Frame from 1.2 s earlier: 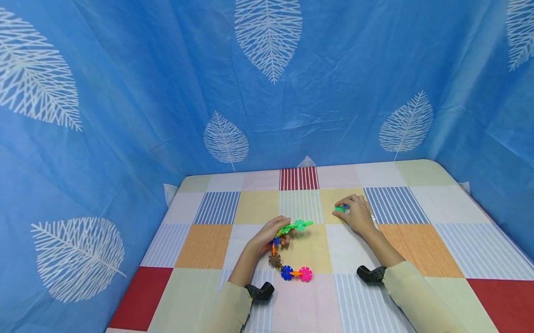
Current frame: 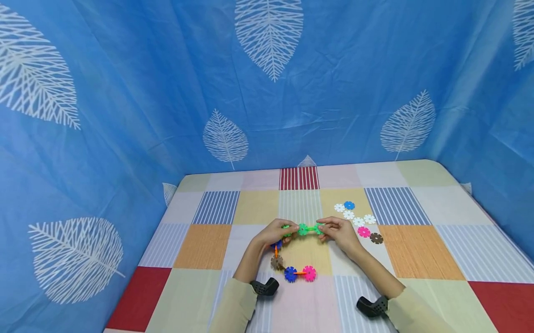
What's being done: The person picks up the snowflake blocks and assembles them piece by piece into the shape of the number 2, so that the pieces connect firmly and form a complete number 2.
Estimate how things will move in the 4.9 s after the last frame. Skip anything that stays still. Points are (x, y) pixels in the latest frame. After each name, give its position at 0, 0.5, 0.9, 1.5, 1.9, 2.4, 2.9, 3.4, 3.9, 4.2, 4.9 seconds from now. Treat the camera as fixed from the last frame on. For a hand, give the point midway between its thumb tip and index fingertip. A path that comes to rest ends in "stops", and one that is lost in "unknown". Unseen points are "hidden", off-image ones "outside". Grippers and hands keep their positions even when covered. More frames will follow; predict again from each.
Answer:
white snowflake block: (339, 207) (339, 207) (339, 207) (338, 210) (327, 222) (323, 227) stops
light blue snowflake block: (349, 205) (349, 205) (349, 205) (349, 205) (349, 205) (349, 205) (349, 205) (348, 204) (333, 222) (331, 225) (330, 229)
left hand: (302, 231) (307, 231) (315, 229) stops
right hand: (321, 226) (318, 224) (324, 214) (338, 210) (330, 221) (327, 228) (338, 206) (349, 205) (336, 216) (334, 220) (332, 223)

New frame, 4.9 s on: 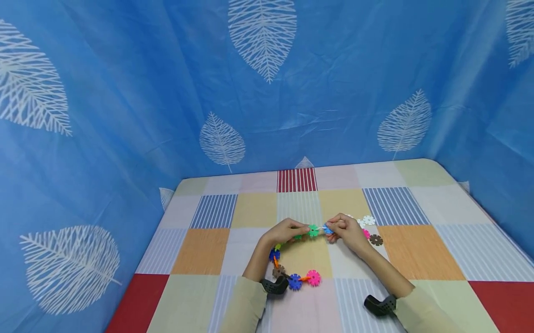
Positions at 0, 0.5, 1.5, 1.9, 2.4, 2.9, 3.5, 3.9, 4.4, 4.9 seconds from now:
multicolored snowflake block chain: (278, 247) (279, 244) (308, 203) (315, 213) (321, 221) stops
green snowflake block: (314, 231) (313, 229) (324, 226) (314, 241) (308, 244) (307, 244) (307, 244) (308, 244) (308, 243) (310, 239)
white snowflake block: (320, 228) (322, 227) (329, 234) (312, 248) (302, 250) (302, 251) (302, 251) (303, 250) (302, 249) (306, 245)
light blue snowflake block: (328, 230) (331, 228) (334, 240) (310, 256) (298, 257) (297, 258) (297, 258) (298, 257) (298, 256) (303, 253)
white snowflake block: (348, 217) (348, 217) (348, 217) (348, 217) (348, 217) (348, 217) (348, 217) (349, 216) (346, 217) (314, 250)
left hand: (312, 234) (309, 225) (280, 219) (280, 215) (283, 210) (276, 211) (295, 248) (299, 258) (300, 258) (304, 254)
right hand: (330, 225) (322, 229) (328, 237) (312, 254) (303, 259) (321, 245) (355, 215) (356, 218) (349, 219) (318, 250)

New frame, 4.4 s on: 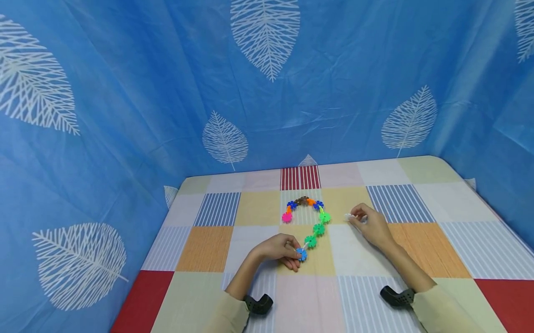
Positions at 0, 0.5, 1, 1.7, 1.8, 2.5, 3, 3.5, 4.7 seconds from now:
white snowflake block: (350, 216) (318, 248) stops
brown snowflake block: (383, 238) (383, 238) (383, 238) (383, 238) (383, 238) (382, 236) (361, 235) (326, 247) (321, 249)
right hand: (353, 217) (321, 248) (317, 251) (318, 252) (321, 248) (388, 237) (363, 236) (330, 243) (326, 248)

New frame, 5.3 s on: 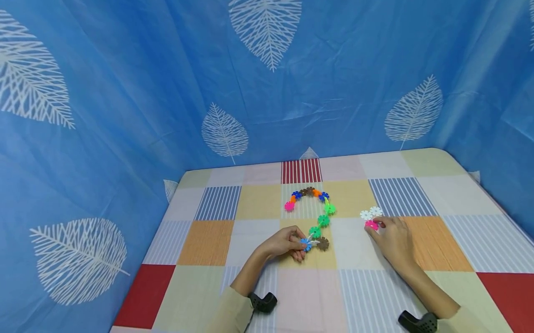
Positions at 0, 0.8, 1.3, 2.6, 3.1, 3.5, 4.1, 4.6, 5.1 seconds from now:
pink snowflake block: (372, 225) (334, 238) (331, 241) stops
white snowflake block: (375, 212) (375, 212) (375, 212) (378, 212) (349, 232) (342, 237) (338, 240) stops
right hand: (373, 226) (334, 241) (332, 245) (379, 212) (353, 228) (346, 236) (343, 239) (342, 240) (343, 236)

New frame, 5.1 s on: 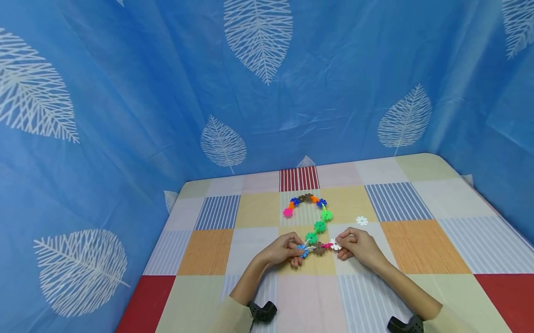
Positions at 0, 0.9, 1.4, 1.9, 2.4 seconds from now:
white snowflake block: (361, 221) (358, 224) (347, 237) (344, 241) (343, 243)
right hand: (340, 241) (361, 224) (349, 238) (347, 244) (346, 245)

